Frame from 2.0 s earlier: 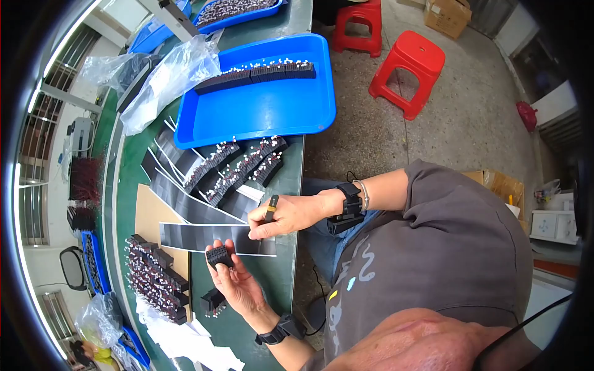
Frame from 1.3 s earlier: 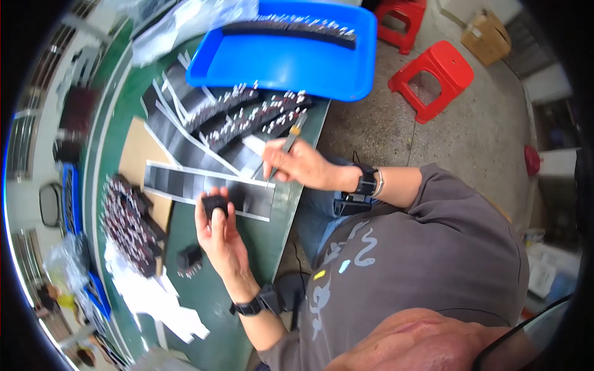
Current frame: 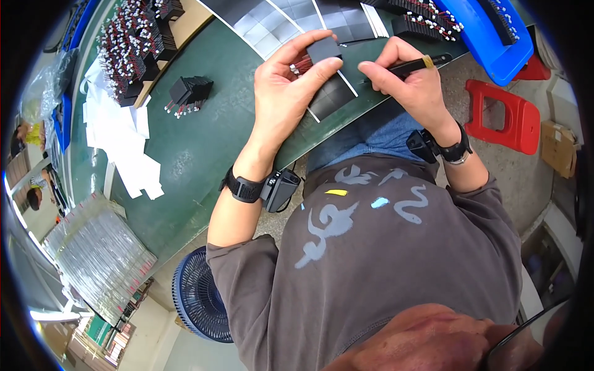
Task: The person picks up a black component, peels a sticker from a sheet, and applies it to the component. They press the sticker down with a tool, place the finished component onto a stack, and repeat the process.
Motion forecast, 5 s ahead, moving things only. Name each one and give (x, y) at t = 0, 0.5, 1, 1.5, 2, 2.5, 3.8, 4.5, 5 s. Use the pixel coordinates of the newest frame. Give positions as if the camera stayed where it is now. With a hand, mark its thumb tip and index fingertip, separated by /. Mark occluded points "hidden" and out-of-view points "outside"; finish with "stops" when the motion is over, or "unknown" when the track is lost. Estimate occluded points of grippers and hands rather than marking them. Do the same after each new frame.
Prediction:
black tweezers with yellow band: (410, 67) (396, 76) (409, 85) (398, 71) (396, 71) (429, 78) (397, 34) (398, 35) (389, 79)
stack of black wired components: (323, 51) (327, 54) (328, 53) (327, 54) (326, 53) (328, 58) (331, 63) stops
black square sticker: hidden hidden hidden hidden hidden (359, 103) (333, 60) (333, 61) hidden
left hand: (339, 63)/(329, 32) (341, 68)/(331, 39) (341, 70)/(332, 42) (342, 69)/(332, 41) (343, 67)/(331, 39) (344, 73)/(331, 42) (345, 77)/(334, 48) (343, 77)/(333, 47) (338, 74)/(326, 50)
right hand: (365, 70)/(378, 76) (352, 76)/(366, 80) (360, 80)/(370, 84) (352, 76)/(367, 78) (351, 76)/(365, 78) (390, 62)/(400, 78) (365, 21)/(374, 42) (366, 23)/(371, 42) (355, 65)/(349, 50)

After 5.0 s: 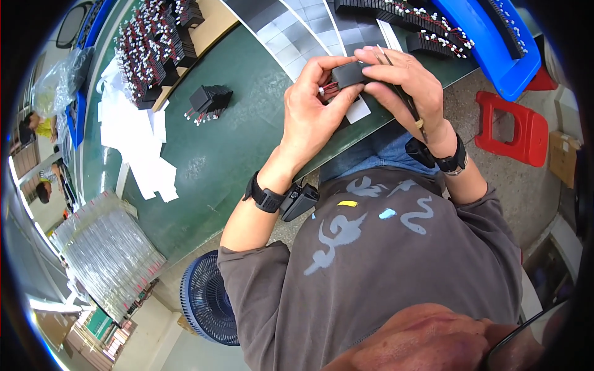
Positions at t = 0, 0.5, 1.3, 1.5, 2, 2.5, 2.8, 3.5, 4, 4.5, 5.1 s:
black tweezers with yellow band: (405, 96) (410, 88) (392, 108) (402, 116) (403, 114) (411, 54) (408, 55) (410, 56) (409, 56) (431, 74) (420, 98)
stack of black wired components: (346, 77) (328, 62) (335, 63) (336, 63) (336, 62) (343, 69) stops
black wired component: (350, 73) (374, 65) (372, 67) (372, 67) (372, 67) (372, 67) (372, 67) (372, 67) (372, 67) (372, 67) hidden
black square sticker: hidden hidden (337, 121) (338, 119) (339, 120) (344, 67) (341, 69) (340, 70) (340, 70) hidden hidden
left hand: (355, 89)/(345, 64) (343, 72)/(329, 49) (349, 75)/(334, 52) (351, 73)/(335, 50) (350, 76)/(335, 53) (354, 82)/(344, 57) unknown
right hand: (372, 81)/(368, 67) (393, 73)/(394, 62) (351, 105)/(371, 108) (356, 112)/(375, 111) (357, 116)/(373, 114) (385, 40)/(393, 58) (378, 42)/(387, 59) (372, 44)/(382, 58) (372, 44)/(382, 58) (380, 51)/(383, 53) (382, 78)/(387, 66)

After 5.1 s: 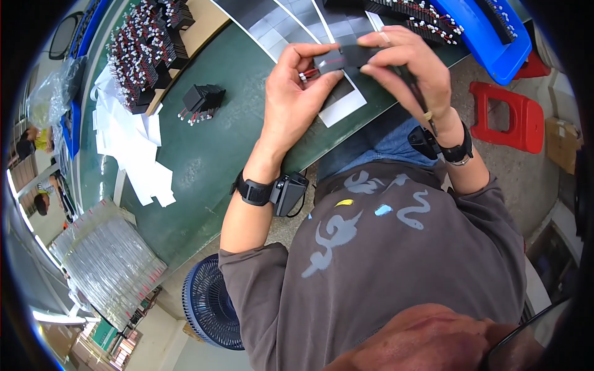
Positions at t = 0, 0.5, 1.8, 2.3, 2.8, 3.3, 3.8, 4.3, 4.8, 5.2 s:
black tweezers with yellow band: (412, 85) (425, 96) (396, 71) (422, 86) (415, 92) (428, 135) (397, 38) stops
sheet of black stickers: (275, 37) (275, 37) (275, 37) (286, 43) (291, 45) stops
black square sticker: hidden hidden hidden hidden hidden (362, 124) (334, 66) stops
right hand: (373, 68)/(377, 56) (394, 91)/(390, 83) (353, 72)/(366, 76) (382, 94)/(395, 100) (375, 93)/(389, 100) (384, 124)/(400, 129) (367, 30)/(371, 50) (362, 32)/(370, 50) (358, 35)/(367, 50) (355, 38)/(364, 52)

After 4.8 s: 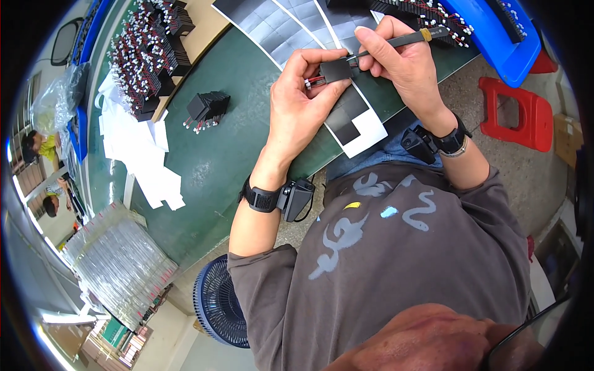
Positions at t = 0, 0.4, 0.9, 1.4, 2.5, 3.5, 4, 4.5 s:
black tweezers with yellow band: (402, 41) (404, 43) (389, 91) (440, 77) (396, 108) (404, 124) (411, 56) (409, 53)
stack of black wired components: (335, 71) (335, 71) (334, 72) (321, 61) (334, 65) (332, 63) (338, 72) hidden
black wired component: hidden hidden (337, 69) (382, 62) (372, 62) stops
black square sticker: hidden hidden hidden hidden (341, 129) (340, 127) (340, 71) (339, 70)
left hand: (346, 84)/(336, 58) (346, 85)/(336, 57) (346, 83)/(326, 46) (336, 73)/(316, 35) (345, 78)/(337, 50) (346, 75)/(326, 35) (345, 82)/(320, 32) unknown
right hand: (363, 37)/(373, 52) (360, 40)/(370, 54) (356, 71)/(348, 54) (399, 74)/(405, 66) (353, 112)/(365, 110) (361, 124)/(376, 121) (384, 41)/(391, 55) (376, 41)/(385, 55)

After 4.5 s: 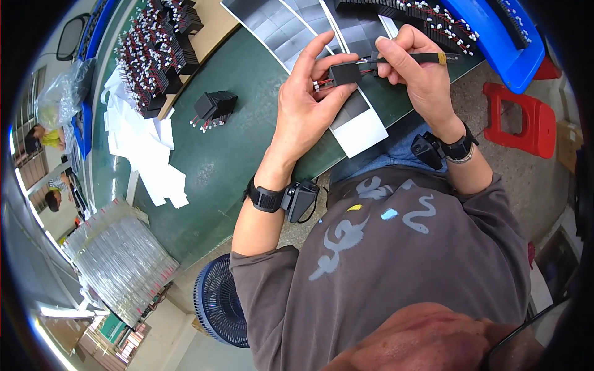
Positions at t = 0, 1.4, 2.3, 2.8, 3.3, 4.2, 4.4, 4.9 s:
black tweezers with yellow band: (415, 58) (396, 94) (431, 133) (429, 105) (425, 111) (435, 126) (419, 105) (426, 112)
stack of black wired components: hidden (343, 74) (332, 67) (347, 76) stops
black wired component: hidden (345, 73) (385, 59) stops
right hand: (383, 45)/(392, 60) (363, 83)/(357, 69) (392, 137)/(390, 118) (385, 106)/(390, 104) (379, 106)/(395, 109) (385, 109)/(400, 116) (381, 99)/(394, 105) (381, 108)/(395, 115)

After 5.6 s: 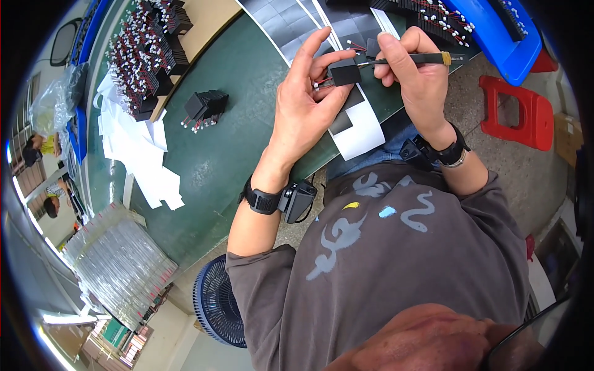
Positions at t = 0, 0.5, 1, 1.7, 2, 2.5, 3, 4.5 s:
black tweezers with yellow band: (420, 58) (419, 55) (416, 56) (413, 58) (399, 109) (401, 85) (404, 95) (409, 101)
stack of black wired components: (343, 73) (344, 72) (343, 73) (342, 74) (335, 77) (340, 72) (338, 68) (335, 63)
black wired component: hidden hidden hidden hidden hidden (343, 70) (363, 72) (386, 52)
left hand: (347, 87)/(325, 32) (350, 88)/(325, 32) (349, 88)/(326, 33) (348, 88)/(322, 33) (347, 89)/(319, 33) (346, 87)/(316, 26) (343, 80)/(313, 24) (344, 80)/(318, 26)
right hand: (385, 41)/(393, 60) (382, 41)/(388, 57) (376, 42)/(384, 55) (366, 44)/(380, 59) (367, 71)/(366, 64) (371, 82)/(367, 67) (376, 79)/(377, 76) (356, 99)/(369, 104)

